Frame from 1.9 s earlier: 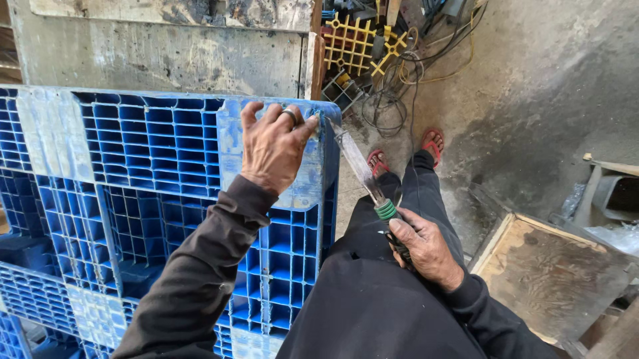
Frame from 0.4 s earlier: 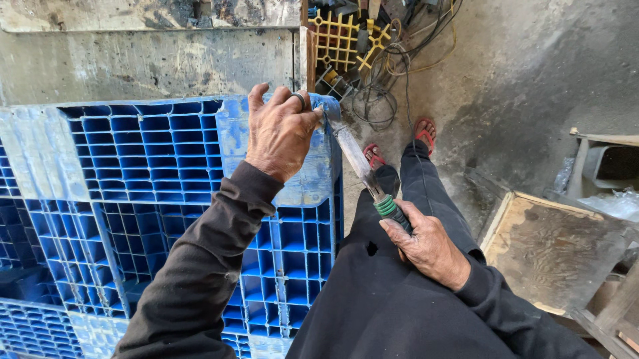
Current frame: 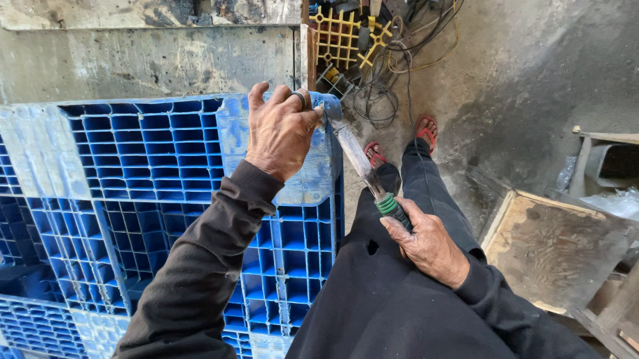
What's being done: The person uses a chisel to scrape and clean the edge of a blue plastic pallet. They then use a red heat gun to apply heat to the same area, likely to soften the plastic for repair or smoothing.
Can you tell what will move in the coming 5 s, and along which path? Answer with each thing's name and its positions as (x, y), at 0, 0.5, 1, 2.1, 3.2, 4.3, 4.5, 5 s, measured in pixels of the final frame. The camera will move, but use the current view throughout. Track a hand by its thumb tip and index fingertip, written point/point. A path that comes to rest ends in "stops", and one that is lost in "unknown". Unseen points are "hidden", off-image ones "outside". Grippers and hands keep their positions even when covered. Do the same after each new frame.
green-handled chisel-like hot iron: (385, 203) (394, 203) (394, 207) (391, 211) (391, 209) (408, 217) (404, 211) (402, 211)
left hand: (313, 122)/(321, 118) (313, 119)/(321, 115) (313, 119)/(321, 116) (313, 123)/(325, 114) (314, 122)/(324, 115) (311, 115)/(312, 93) (314, 115)/(308, 94) (333, 117)/(316, 72)
right hand: (385, 223)/(386, 203) (400, 221)/(391, 209) (395, 227)/(392, 207) (388, 231)/(393, 205) (390, 227)/(395, 203) (416, 237)/(416, 217) (410, 230)/(409, 214) (407, 227)/(402, 212)

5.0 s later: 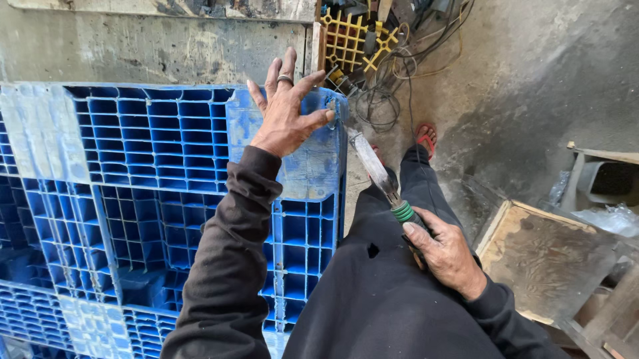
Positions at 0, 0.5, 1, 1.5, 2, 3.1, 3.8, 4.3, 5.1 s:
green-handled chisel-like hot iron: (402, 211) (407, 203) (424, 188) (415, 194) (400, 207) (399, 219) (396, 218) (396, 217) (403, 220)
right hand: (408, 227)/(402, 213) (417, 216)/(408, 206) (432, 197)/(426, 202) (423, 205)/(411, 197) (404, 219)/(397, 207) (402, 233)/(394, 226) (399, 233)/(393, 229) (399, 231)/(393, 225) (410, 231)/(401, 226)

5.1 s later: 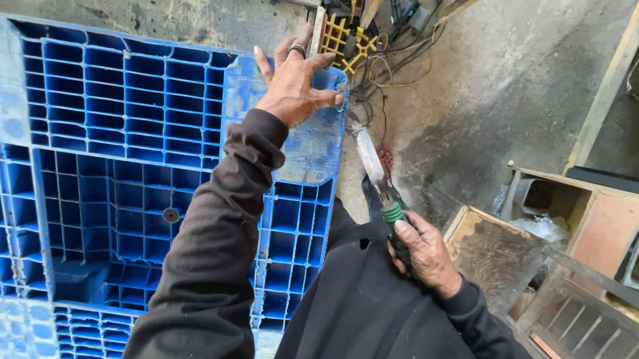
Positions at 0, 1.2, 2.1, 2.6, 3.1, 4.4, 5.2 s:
green-handled chisel-like hot iron: (392, 212) (389, 201) (389, 198) (397, 200) (400, 200) (398, 192) (405, 201)
left hand: (345, 102)/(338, 55) (330, 72)/(327, 30) (319, 129)/(303, 98) (316, 126)/(304, 96) (316, 127)/(305, 97) (329, 84)/(321, 55) (340, 100)/(328, 46)
right hand: (401, 223)/(388, 219) (390, 215)/(394, 196) (390, 211)/(395, 195) (399, 213)/(396, 201) (402, 213)/(403, 198) (402, 207)/(409, 186) (405, 216)/(415, 192)

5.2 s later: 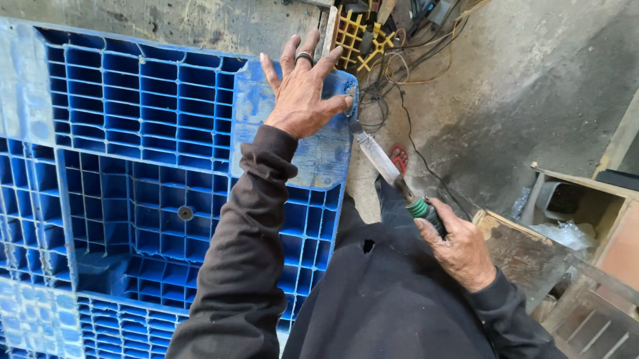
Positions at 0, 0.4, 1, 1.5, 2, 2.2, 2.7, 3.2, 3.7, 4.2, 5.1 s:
green-handled chisel-like hot iron: (417, 207) (437, 202) (420, 205) (422, 210) (414, 207) (415, 208) (411, 191) (412, 194) (407, 200) (398, 210) (401, 205)
left hand: (352, 103)/(341, 48) (350, 96)/(338, 44) (350, 93)/(340, 44) (334, 72)/(331, 32) (346, 100)/(340, 53) (344, 103)/(337, 55) (346, 98)/(340, 50) (349, 97)/(342, 45) (349, 96)/(343, 42) (354, 94)/(347, 43) (347, 97)/(340, 51)
right hand: (417, 223)/(429, 198) (440, 221)/(449, 192) (422, 219)/(431, 197) (433, 218)/(416, 212) (431, 212)/(410, 214) (427, 216)/(411, 214) (409, 212)/(425, 183) (410, 217)/(426, 187) (407, 225)/(422, 194) (398, 243)/(396, 213) (414, 223)/(396, 222)

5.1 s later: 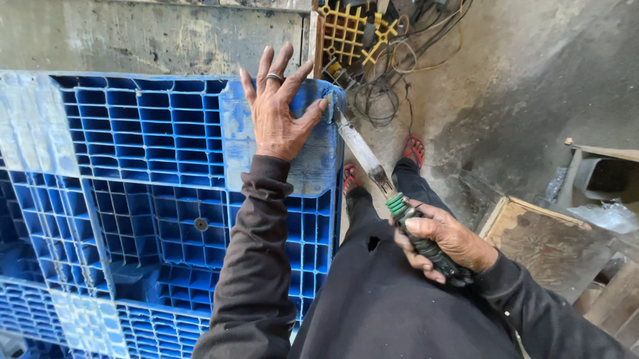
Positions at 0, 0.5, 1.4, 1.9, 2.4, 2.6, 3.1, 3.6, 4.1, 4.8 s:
green-handled chisel-like hot iron: (396, 203) (409, 188) (414, 185) (412, 195) (437, 166) (432, 167) (422, 199) (421, 194) (427, 210) (466, 40)
left hand: (329, 101)/(316, 56) (326, 103)/(309, 61) (328, 104)/(309, 62) (332, 107)/(314, 57) (330, 102)/(307, 48) (328, 98)/(308, 47) (320, 95)/(314, 52) (325, 96)/(315, 49) (325, 95)/(314, 48) (323, 137)/(304, 128)
right hand: (409, 222)/(394, 221) (430, 199)/(416, 203) (422, 214)/(419, 163) (412, 227)/(421, 170) (440, 200)/(433, 139) (435, 198)/(434, 142) (421, 233)/(429, 174) (416, 229)/(429, 175) (424, 244)/(433, 185) (491, 65)/(439, 22)

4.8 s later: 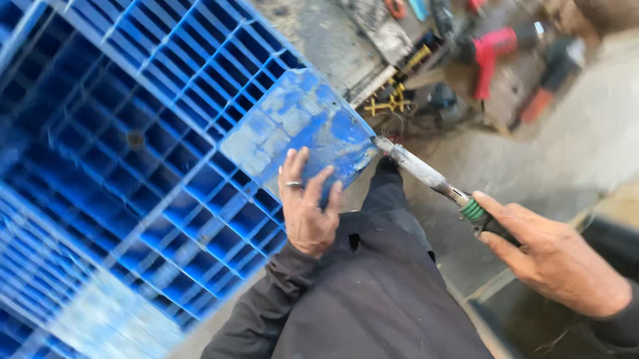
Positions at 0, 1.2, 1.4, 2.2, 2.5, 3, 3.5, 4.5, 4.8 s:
green-handled chisel-like hot iron: (473, 209) (471, 74) (464, 78) (465, 13) outside outside outside hidden hidden
red heat gun: (495, 47) (495, 47) (495, 47) (495, 47) (495, 47) (495, 47) (495, 47) (499, 12) (489, 29)
left hand: (337, 186)/(330, 168) (299, 159)/(286, 156) (299, 158)/(286, 154) (301, 165)/(279, 156) (310, 158)/(289, 145) (346, 36)/(338, 13) (340, 63)/(329, 43) (322, 44)/(312, 31) (325, 36)/(311, 27)
right hand: (481, 244)/(474, 191) (513, 85)/(454, 66) (504, 84)/(447, 67) (471, 24)/(461, 6) outside outside outside (460, 26)/outside (451, 38)/(471, 19)

